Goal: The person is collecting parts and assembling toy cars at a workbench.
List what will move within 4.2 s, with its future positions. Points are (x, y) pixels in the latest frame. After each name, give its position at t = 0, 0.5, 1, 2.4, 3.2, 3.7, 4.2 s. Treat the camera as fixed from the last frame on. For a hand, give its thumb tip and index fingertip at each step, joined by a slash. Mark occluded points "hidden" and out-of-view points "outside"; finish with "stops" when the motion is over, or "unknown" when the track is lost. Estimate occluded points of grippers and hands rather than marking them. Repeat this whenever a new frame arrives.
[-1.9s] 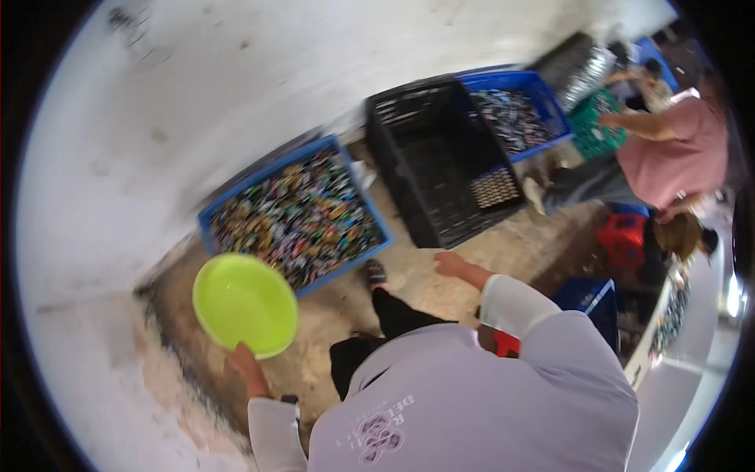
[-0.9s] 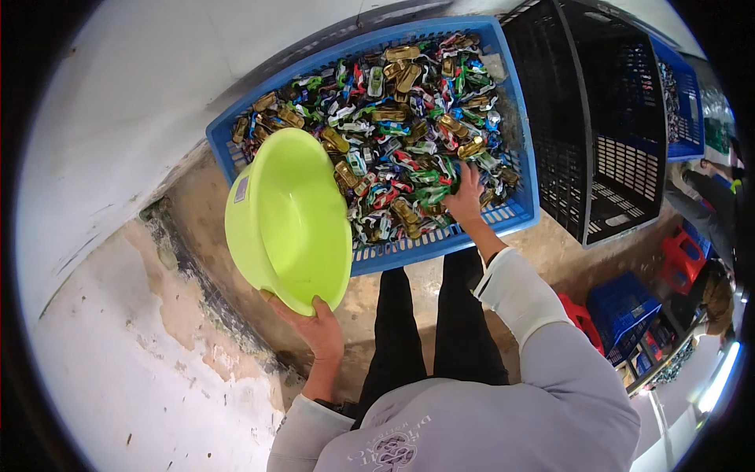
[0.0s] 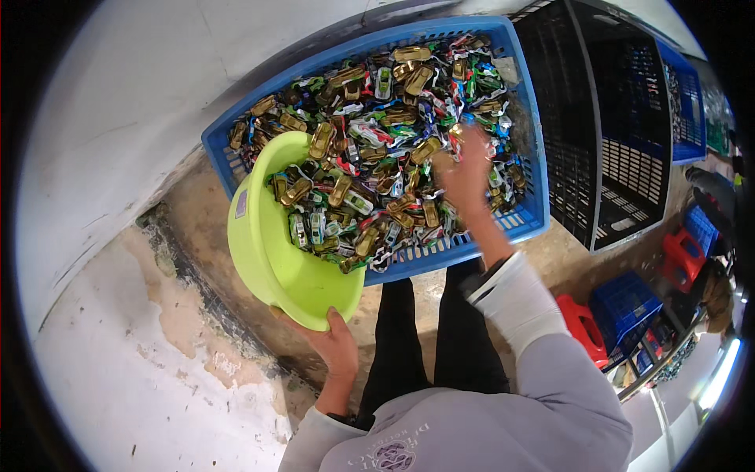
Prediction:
lime green plastic basin: (295, 234) (303, 228) (302, 226) hidden (301, 231) (337, 254) (390, 272)
batch of colorful toy car shells: (324, 212) (333, 206) (332, 205) (328, 204) (337, 203) (356, 217) (388, 205)
right hand: (433, 157)/(451, 134) (440, 157)/(463, 132) (487, 119)/(507, 109) (421, 166)/(439, 153) (350, 212)/(364, 172) (344, 298)/(324, 258) (465, 403)/(474, 394)

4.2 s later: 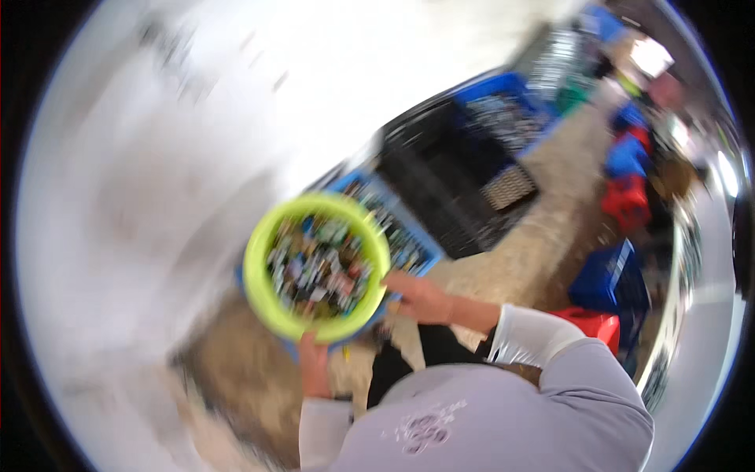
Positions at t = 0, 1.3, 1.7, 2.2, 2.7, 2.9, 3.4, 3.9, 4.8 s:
lime green plastic basin: (316, 267) (480, 469) outside outside hidden hidden (353, 134) (210, 142) (231, 136)
batch of colorful toy car shells: (319, 267) (467, 468) outside outside outside outside hidden hidden hidden
left hand: (314, 338)/(308, 321) (372, 188)/(382, 195) (403, 170)/(406, 175) (411, 194)/(413, 196) (392, 204)/(394, 207) (372, 195)/(377, 198) (218, 179)/(228, 184) (172, 197)/(177, 203) (174, 213)/(176, 219)
right hand: (383, 315)/(371, 296) outside outside outside unknown

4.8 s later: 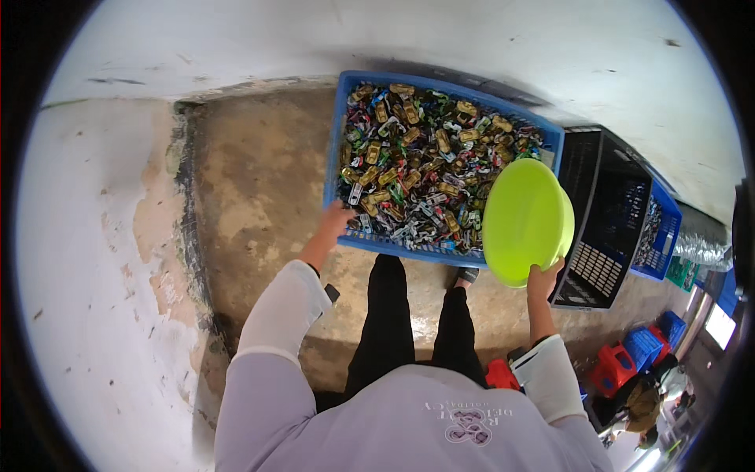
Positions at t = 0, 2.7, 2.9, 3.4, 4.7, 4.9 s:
left hand: (354, 213)/(349, 210) (449, 139)/(432, 116) (455, 158)/(435, 128) (504, 237)/(511, 207) (509, 226)/(503, 197) (514, 242)/(517, 210)
right hand: (537, 266)/(561, 255) (517, 282)/(542, 271) (519, 279)/(542, 270) (518, 278)/(543, 268) (511, 276)/(534, 269) (511, 278)/(532, 269)

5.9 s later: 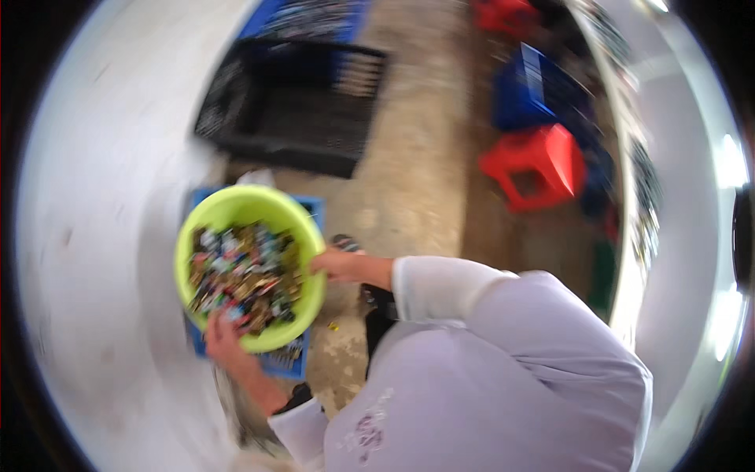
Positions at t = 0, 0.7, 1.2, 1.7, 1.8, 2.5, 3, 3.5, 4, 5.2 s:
lime green plastic basin: (250, 268) (411, 257) (685, 360) (682, 371) (686, 377) (330, 123) (159, 195) (154, 210) (162, 211) (164, 203)
batch of colorful toy car shells: (244, 277) (394, 239) (687, 366) (663, 341) (663, 341) hidden hidden hidden hidden hidden
left hand: (225, 311)/(220, 301) (150, 238)/(156, 227) (303, 226)/(307, 211) (269, 234)/(271, 216) (263, 240)/(265, 222) (200, 316)/(202, 308) (184, 322)/(187, 319) (173, 293)/(176, 293) (156, 283)/(156, 295) (177, 272)/(182, 286)
right hand: (315, 269)/(306, 253) (413, 352)/(423, 333) (654, 382)/(657, 394) (656, 384)/(671, 393) (657, 387)/(668, 400) (382, 178)/(394, 146) (177, 187)/(174, 163) (166, 208)/(155, 190) (168, 220)/(161, 198) (170, 214)/(166, 189)

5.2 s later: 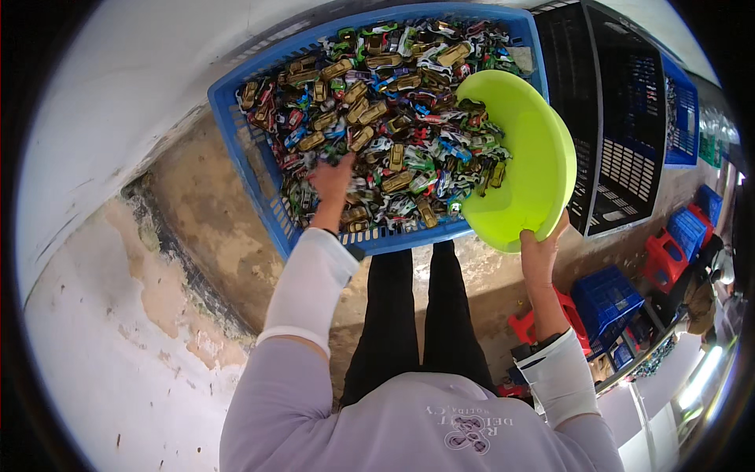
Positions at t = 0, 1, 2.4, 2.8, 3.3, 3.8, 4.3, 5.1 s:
lime green plastic basin: (519, 160) (519, 160) (512, 167) (512, 167) (515, 167) (515, 168) (515, 169) (470, 157)
batch of colorful toy car shells: (478, 147) (485, 154) (490, 154) (494, 150) (490, 153) (496, 151) (492, 153) (458, 146)
left hand: (348, 157)/(316, 160) (366, 169)/(341, 162) (450, 69)/(430, 46) (482, 146)/(460, 124) (358, 76)/(337, 60) (408, 95)/(383, 73) (441, 125)/(413, 106) (500, 197)/(491, 157)
right hand: (527, 229)/(562, 205) (536, 227)/(566, 202) (526, 236)/(554, 210) (525, 234)/(557, 212) (525, 236)/(558, 212) (525, 236)/(558, 213) (522, 236)/(555, 213) (495, 231)/(495, 206)

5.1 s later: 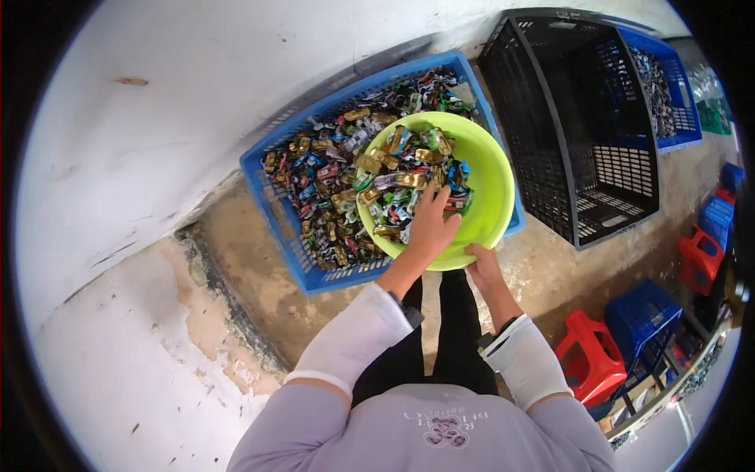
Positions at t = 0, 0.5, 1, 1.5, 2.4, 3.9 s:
lime green plastic basin: (436, 191) (423, 188) (547, 210) (499, 417) outside outside
batch of colorful toy car shells: (415, 183) (422, 193) (544, 207) (505, 424) outside outside
left hand: (452, 217)/(438, 186) (286, 231)/(278, 210) (451, 51)/(469, 52) (571, 121)/(574, 128) (650, 295)/(648, 294) (529, 453)/(544, 456)
right hand: (468, 251)/(470, 231) (458, 258)/(459, 247) (477, 273)/(492, 256) (409, 388)/(423, 394) outside (499, 462)/outside

